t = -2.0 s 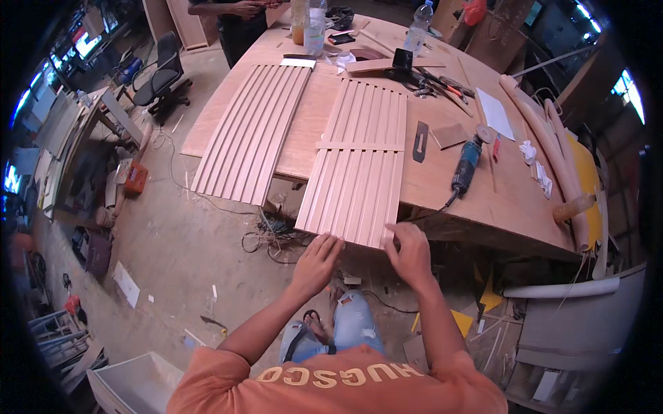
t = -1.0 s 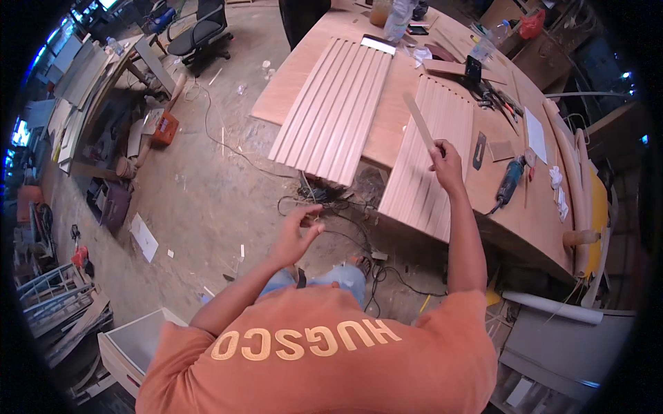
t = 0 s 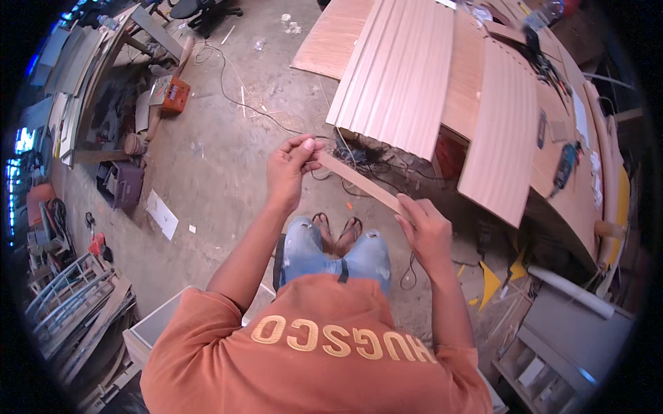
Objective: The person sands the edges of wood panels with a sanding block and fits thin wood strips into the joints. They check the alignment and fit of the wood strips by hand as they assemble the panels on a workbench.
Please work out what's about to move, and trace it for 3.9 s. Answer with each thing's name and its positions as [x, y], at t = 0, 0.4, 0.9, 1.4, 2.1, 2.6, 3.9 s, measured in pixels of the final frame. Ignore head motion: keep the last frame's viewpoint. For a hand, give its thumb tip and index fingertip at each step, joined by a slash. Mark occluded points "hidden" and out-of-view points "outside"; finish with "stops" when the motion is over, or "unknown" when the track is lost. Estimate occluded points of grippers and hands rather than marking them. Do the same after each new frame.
thin wood strip: [360, 182] [346, 156] [349, 148] [354, 146] [367, 150] [376, 152] [370, 152]
left hand: [311, 141]/[313, 133] [348, 124]/[333, 104] [334, 121]/[321, 111] [337, 119]/[329, 112] [330, 115]/[329, 112] [326, 113]/[326, 109] [332, 118]/[338, 119]
right hand: [397, 217]/[400, 195] [394, 167]/[398, 161] [403, 152]/[399, 149] [408, 152]/[403, 149] [425, 158]/[429, 159] [431, 156]/[435, 155] [419, 152]/[421, 150]

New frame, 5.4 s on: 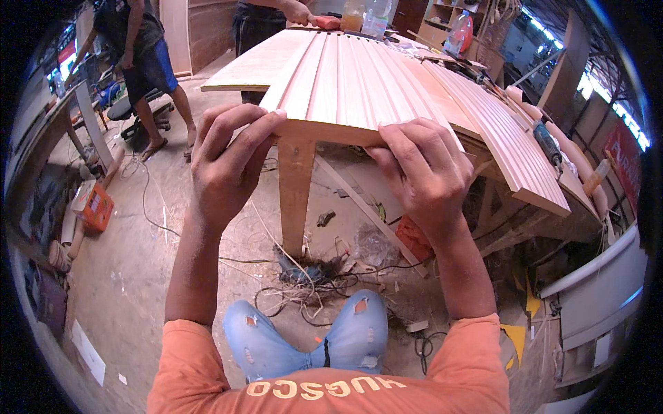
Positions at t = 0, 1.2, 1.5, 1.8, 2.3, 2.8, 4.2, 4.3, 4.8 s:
thin wood strip: [347, 135] [439, 150] [443, 152] [466, 95] stops
flat wooden sanding block: hidden [520, 121] [520, 121] [520, 121] [520, 121] hidden [548, 232] [550, 232] [553, 228]
left hand: [273, 136]/[280, 112] [244, 117]/[239, 109] [253, 120]/[240, 100] [366, 201]/[382, 150] [378, 227]/[377, 156] [406, 198]/[377, 117] [499, 152]/[505, 131] unknown
right hand: [380, 153]/[388, 130] [307, 121]/[349, 110] [323, 152]/[358, 125] [523, 234]/[526, 210] [544, 149]/[545, 153] [508, 114]/[509, 116] [556, 235]/[532, 242] [555, 235]/[528, 246] [559, 229]/[533, 237]

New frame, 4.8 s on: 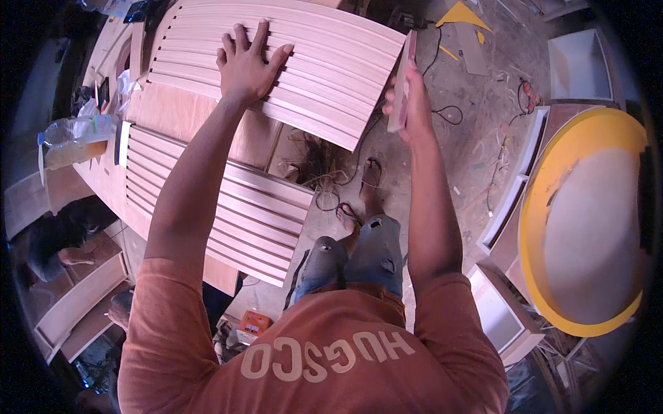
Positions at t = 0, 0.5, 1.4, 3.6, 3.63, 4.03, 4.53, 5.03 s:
flat wooden sanding block: [402, 82] [393, 112] [367, 175] [390, 126] [388, 138] [381, 243] [317, 223] [306, 282]
left hand: [290, 51]/[264, 20] [289, 49]/[262, 20] [288, 49]/[262, 20] [289, 49]/[262, 19] [290, 49]/[262, 19] [265, 56]/[243, 26] [241, 177]/[219, 145] [244, 177]/[219, 144]
right hand: [409, 70]/[391, 80] [392, 105]/[380, 114] [364, 171]/[360, 167] [397, 109]/[380, 122] [393, 122]/[377, 134] [372, 236]/[374, 204] [323, 209]/[316, 201] [309, 268]/[309, 258]

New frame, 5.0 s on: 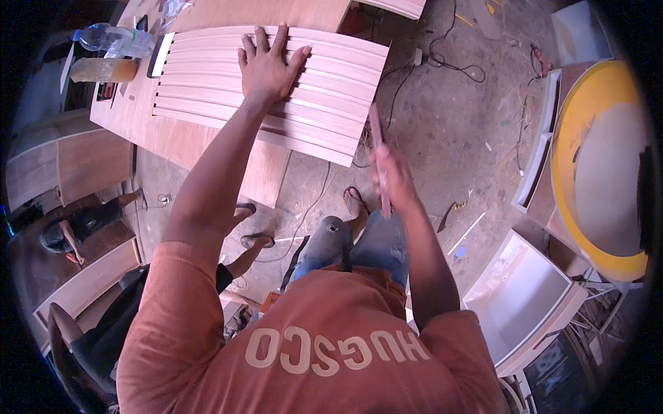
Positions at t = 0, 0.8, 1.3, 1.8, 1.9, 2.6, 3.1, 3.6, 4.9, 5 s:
flat wooden sanding block: [380, 159] [397, 111] [409, 110] [395, 126] [394, 124] [398, 117] [403, 102] [404, 101] [387, 109] [382, 139]
left hand: [307, 51]/[283, 22] [313, 51]/[289, 21] [303, 51]/[285, 24] [383, 101]/[385, 67] [384, 101]/[384, 67] [389, 79]/[380, 37] [384, 58]/[366, 43] [384, 59]/[365, 45] [346, 101]/[343, 59] [346, 98]/[343, 57]
right hand: [383, 141]/[375, 146] [404, 93]/[390, 101] [422, 96]/[403, 96] [409, 111]/[388, 111] [407, 110]/[387, 109] [415, 105]/[382, 89] [429, 91]/[395, 73] [430, 93]/[397, 75] [392, 89]/[379, 89] [383, 120]/[372, 118]

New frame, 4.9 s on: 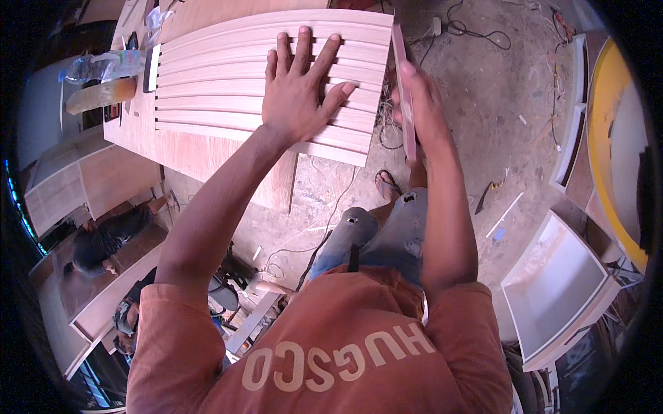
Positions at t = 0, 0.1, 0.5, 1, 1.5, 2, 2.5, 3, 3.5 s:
flat wooden sanding block: [404, 92] [402, 128] [397, 231] [398, 136] [397, 98] [400, 74] [394, 200] [390, 54] [361, 256]
right hand: [406, 67]/[392, 67] [400, 106]/[389, 103] [382, 214]/[379, 179] [393, 117]/[386, 110] [401, 82]/[398, 61] [402, 48]/[385, 45] [389, 183]/[391, 150] [399, 28]/[385, 24] [355, 235]/[353, 204]

